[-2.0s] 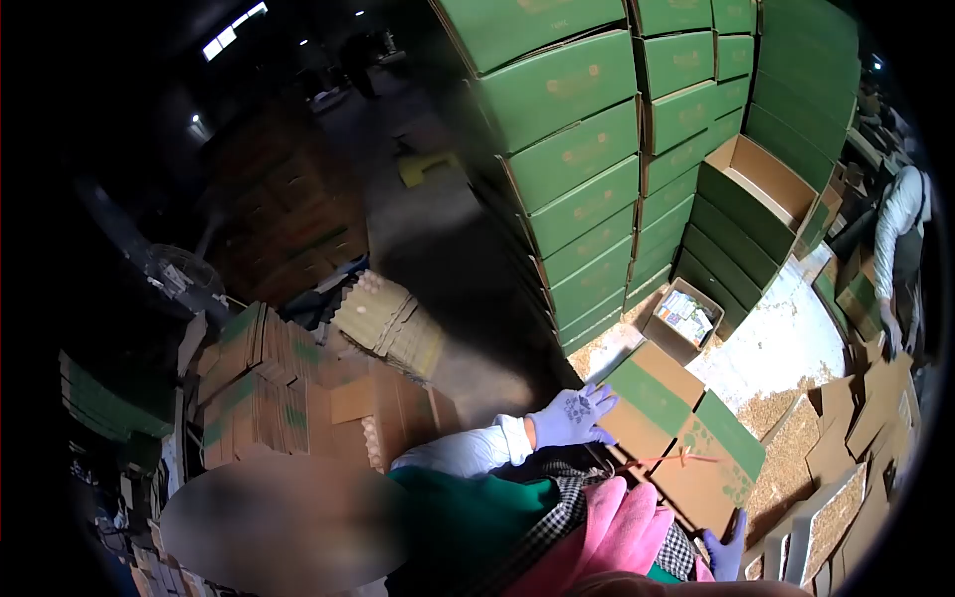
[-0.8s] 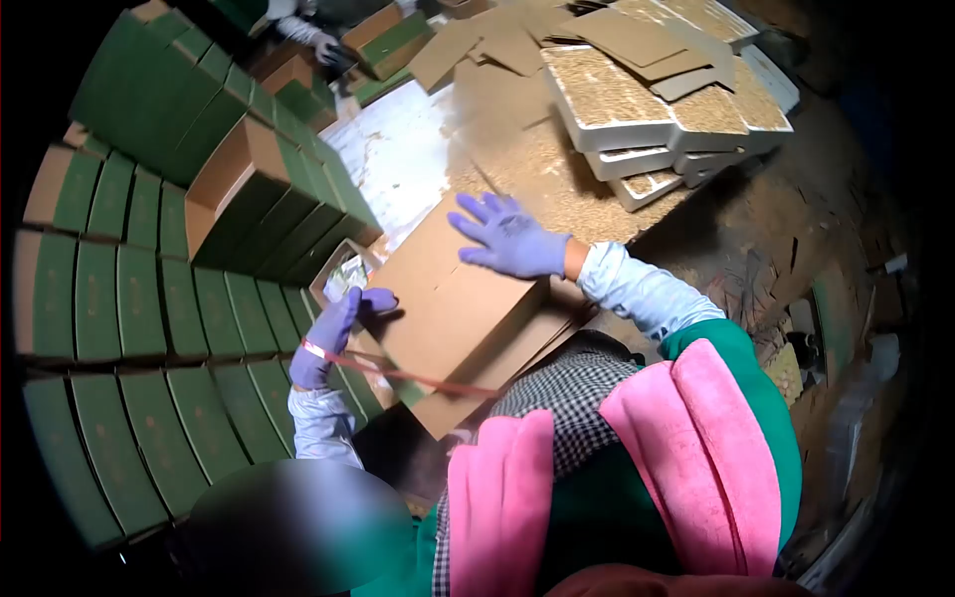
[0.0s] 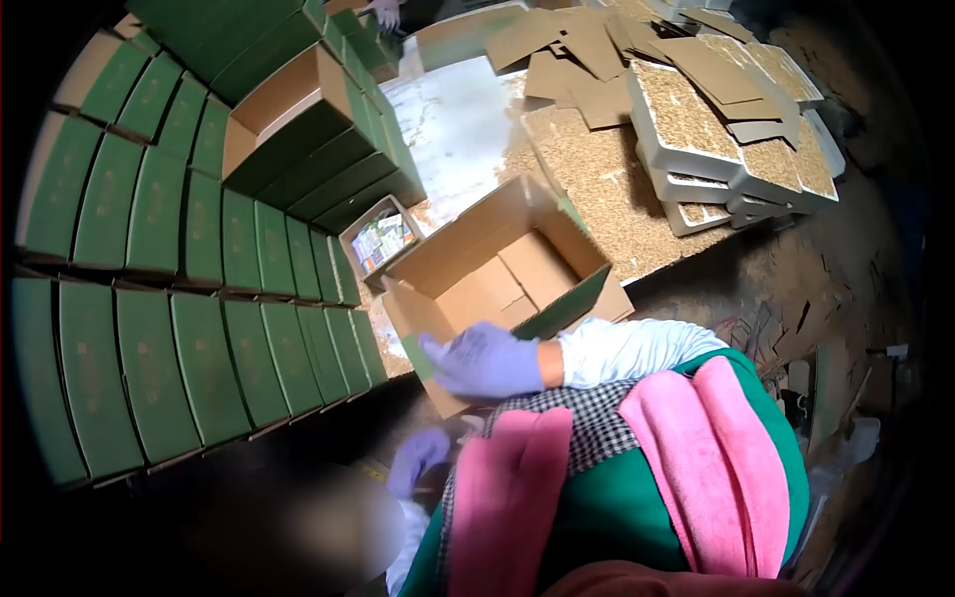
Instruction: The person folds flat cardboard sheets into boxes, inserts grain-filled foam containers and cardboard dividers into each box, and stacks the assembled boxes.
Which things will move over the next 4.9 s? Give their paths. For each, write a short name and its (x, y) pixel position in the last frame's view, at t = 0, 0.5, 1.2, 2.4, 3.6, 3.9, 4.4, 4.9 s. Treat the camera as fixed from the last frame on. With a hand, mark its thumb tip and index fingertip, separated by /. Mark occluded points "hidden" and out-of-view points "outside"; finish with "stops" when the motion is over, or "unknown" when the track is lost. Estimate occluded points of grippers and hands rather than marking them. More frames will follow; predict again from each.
green and brown cardboard box: (500, 284) (498, 283) (503, 270) (511, 266) (511, 266) (510, 269) (502, 217) (496, 8)
grain-filled white foam tray: (683, 119) (683, 119) (683, 149) (508, 262) hidden hidden hidden hidden
brown cardboard divider sheet: hidden hidden hidden (599, 99) (511, 260) (500, 264) (504, 211) outside
left hand: (440, 436)/(450, 429) (437, 327)/(393, 291) (432, 298)/(399, 257) (368, 232)/(361, 235) (499, 309)/(488, 280) (439, 293)/(415, 268) (425, 238)/(404, 214) (322, 106)/(298, 113)
right hand: (448, 382)/(433, 339) (655, 162)/(655, 160) (715, 167)/(707, 170) (562, 230)/(567, 195) (586, 278)/(566, 276) (578, 248)/(568, 214) (551, 204)/(541, 193) (574, 31)/(525, 34)

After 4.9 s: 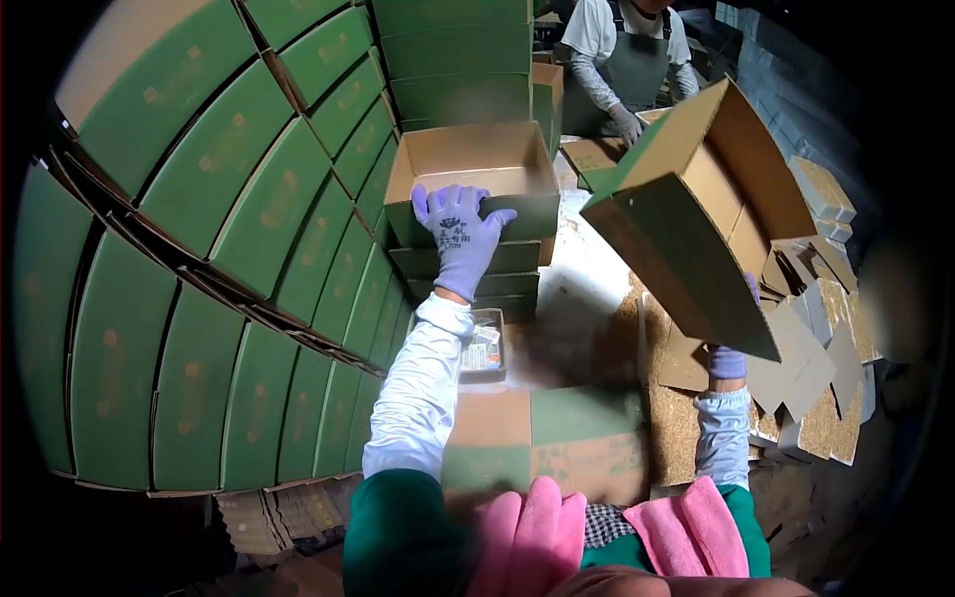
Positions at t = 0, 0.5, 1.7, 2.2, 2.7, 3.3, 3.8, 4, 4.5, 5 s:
green and brown cardboard box: (709, 216) (571, 117) (458, 146) (443, 153) (478, 133) (450, 153) stops
green and brown cardboard box: (545, 440) (545, 440) (545, 440) (545, 440) (545, 440) (545, 440) (551, 446) (592, 448) (558, 432) (568, 459)
brown cardboard divider sheet: (731, 209) (562, 114) hidden hidden hidden hidden hidden hidden hidden hidden
left hand: (510, 212)/(484, 202) (424, 237)/(388, 212) (432, 254)/(392, 252) (409, 245)/(375, 232) (416, 225)/(380, 212) (436, 374)/(404, 338) (466, 520)/(451, 492) (447, 501)/(436, 474) (561, 516)/(591, 472) (569, 448)/(576, 433)
right hand: (758, 286)/(725, 271) (631, 161)/(625, 146) (534, 214)/(521, 212) (500, 165)/(502, 168) (579, 146)/(567, 170) (603, 313)/(624, 259) (612, 527)/(653, 474) (670, 513)/(709, 458) (599, 425)/(674, 380) (645, 496)/(674, 458)

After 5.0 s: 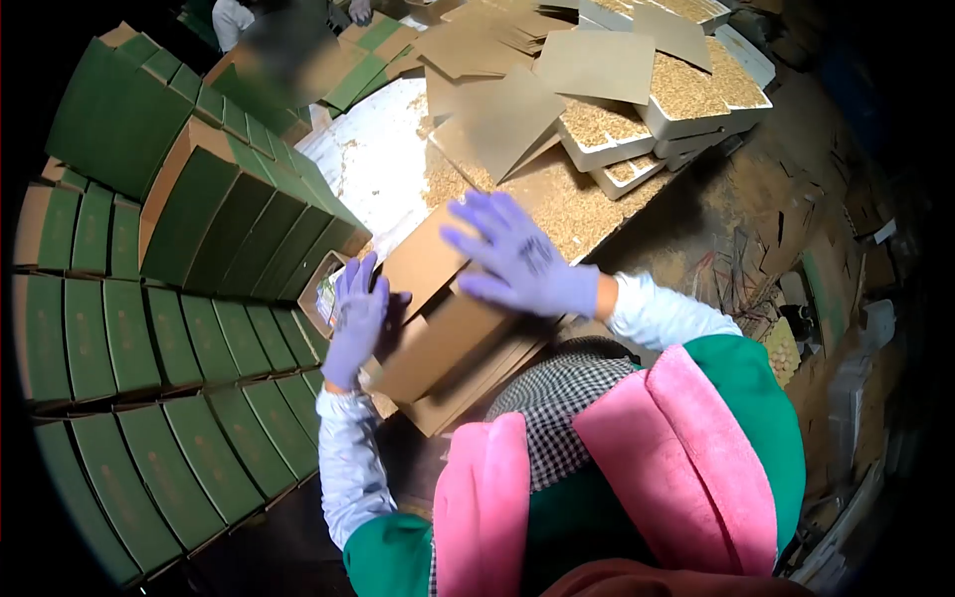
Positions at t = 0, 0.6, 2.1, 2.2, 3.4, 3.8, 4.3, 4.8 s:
green and brown cardboard box: (440, 306) (419, 330) (435, 306) (432, 310) (463, 304) (463, 304) (455, 289) (445, 227)
grain-filled white foam tray: (545, 201) (545, 201) (477, 243) (455, 268) (447, 275) (447, 275) hidden hidden
brown cardboard divider sheet: (507, 122) (507, 122) (507, 122) (507, 122) (493, 124) (426, 263) (424, 296) (423, 231)
left hand: (397, 298)/(387, 283) (311, 387)/(321, 370) (352, 303)/(338, 287) (354, 306)/(341, 288) (456, 323)/(442, 307) (360, 297)/(337, 271) (400, 326)/(387, 307) (375, 275)/(344, 248)
right hand: (467, 281)/(455, 227) (397, 441)/(396, 406) (542, 211)/(548, 165) (502, 229)/(505, 177) (513, 129)/(497, 124) (465, 300)/(444, 303) (474, 280)/(453, 248) (467, 190)/(456, 165)

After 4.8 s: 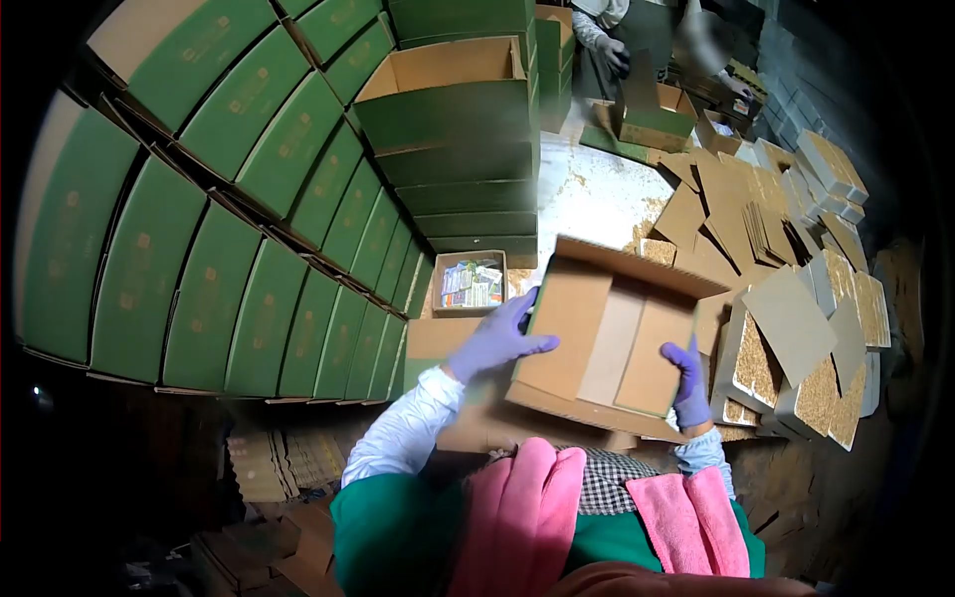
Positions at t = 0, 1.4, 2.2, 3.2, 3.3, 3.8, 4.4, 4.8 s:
green and brown cardboard box: (612, 340) hidden (429, 62) stops
green and brown cardboard box: (477, 388) (521, 375) (610, 390) (562, 383) (572, 367) (569, 391) (560, 386) (577, 376)
grain-filled white foam tray: (813, 391) (813, 391) (813, 391) (813, 391) (813, 391) (816, 400) (811, 401) (776, 347)
left hand: (555, 341)/(545, 288) (458, 459)/(437, 405) (487, 349)/(487, 319) (487, 378)/(473, 328) (462, 368)/(463, 348) (498, 373)/(482, 333) (490, 363)/(478, 323) (509, 343)/(498, 307)
right hand: (666, 351)/(670, 319) (600, 434)/(628, 377) (663, 349)/(659, 295) (633, 399)/(616, 391) (611, 406)/(612, 394) (823, 421)/(827, 436) (816, 420)/(808, 435) (810, 406)/(804, 387)

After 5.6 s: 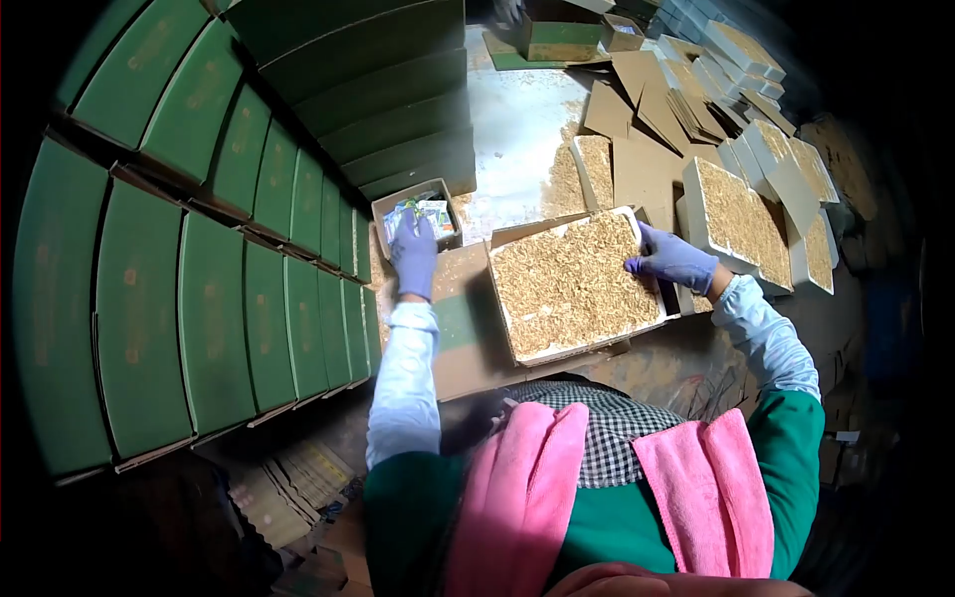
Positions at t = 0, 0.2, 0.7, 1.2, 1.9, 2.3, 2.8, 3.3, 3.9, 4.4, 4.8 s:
green and brown cardboard box: (575, 294) (575, 294) (575, 294) (575, 294) (576, 288) (539, 288) outside outside stops
green and brown cardboard box: (470, 328) (470, 328) (470, 328) (470, 328) (470, 328) (470, 328) (470, 328) (470, 328) (529, 298) (528, 301) (546, 288)
brown cardboard divider sheet: hidden hidden (635, 250) (666, 212) (585, 286) (553, 290) hidden hidden hidden hidden hidden
small printed packet: hidden (408, 214) (539, 186) (598, 266) hidden hidden hidden hidden hidden hidden hidden
left hand: (422, 216)/(410, 207) (420, 221)/(405, 223) (534, 208)/(527, 207) (547, 271)/(543, 242) (527, 309)/(485, 277) (529, 307)/(494, 293) (297, 13)/(237, 40) (446, 265)/(438, 189) (846, 353)/(862, 334) (527, 531)/(550, 514) (457, 377)/(423, 347)
right hand: (626, 261)/(624, 230) (624, 282)/(639, 225) (641, 272)/(668, 257) (694, 253)/(693, 231) (640, 290)/(630, 252) (613, 279)/(617, 240) outside outside (612, 307)/(623, 275) (605, 351)/(624, 299) (645, 324)/(662, 263)

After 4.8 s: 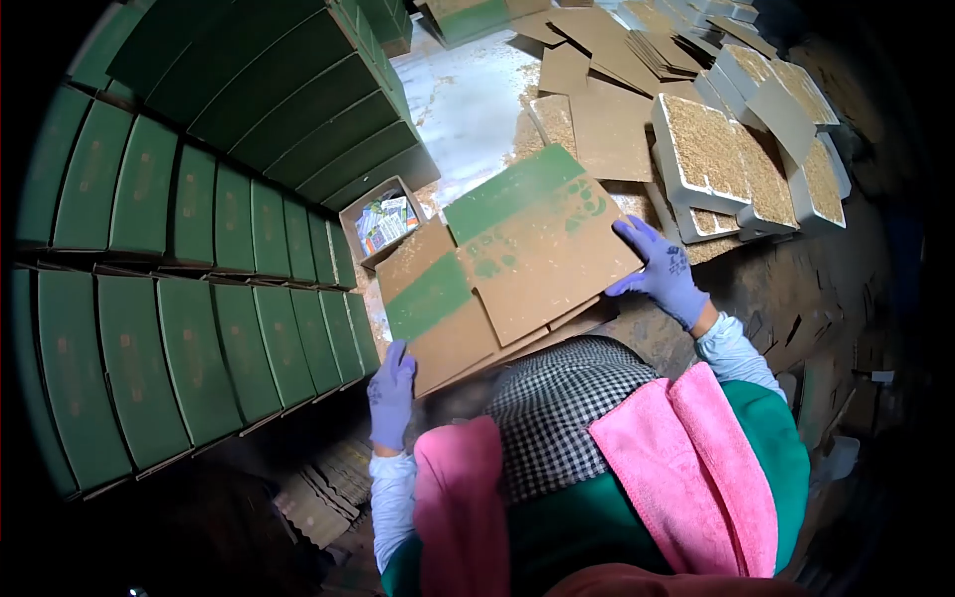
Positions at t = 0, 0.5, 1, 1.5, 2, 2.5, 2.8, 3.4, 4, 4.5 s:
green and brown cardboard box: (500, 269) (525, 245) (532, 269) (490, 255) (482, 292) (505, 260) (478, 263) (518, 255) stops
grain-filled white foam tray: (701, 152) (701, 152) (701, 152) (701, 152) (701, 152) (675, 152) (566, 208) (512, 243) (513, 261) (513, 261)
brown cardboard divider sheet: (612, 134) (612, 134) (612, 134) (612, 134) (612, 134) (612, 134) (612, 134) (612, 134) (609, 134) (486, 220)
left hand: (424, 370)/(396, 343) (447, 273)/(444, 219) (520, 298)/(516, 265) (403, 297)/(360, 254) (403, 311)/(372, 285) (424, 265)/(391, 241) (427, 223)/(410, 206) (391, 226)/(408, 215) (382, 221)/(375, 234) (427, 260)/(423, 257)
right hand: (609, 293)/(619, 222) (555, 125)/(565, 108) (681, 224)/(690, 189) (565, 249)/(555, 216) (692, 194)/(681, 190) (719, 208)/(709, 197) (646, 213)/(656, 171) (572, 248)/(596, 224) (617, 171)/(611, 131) (577, 212)/(555, 212)

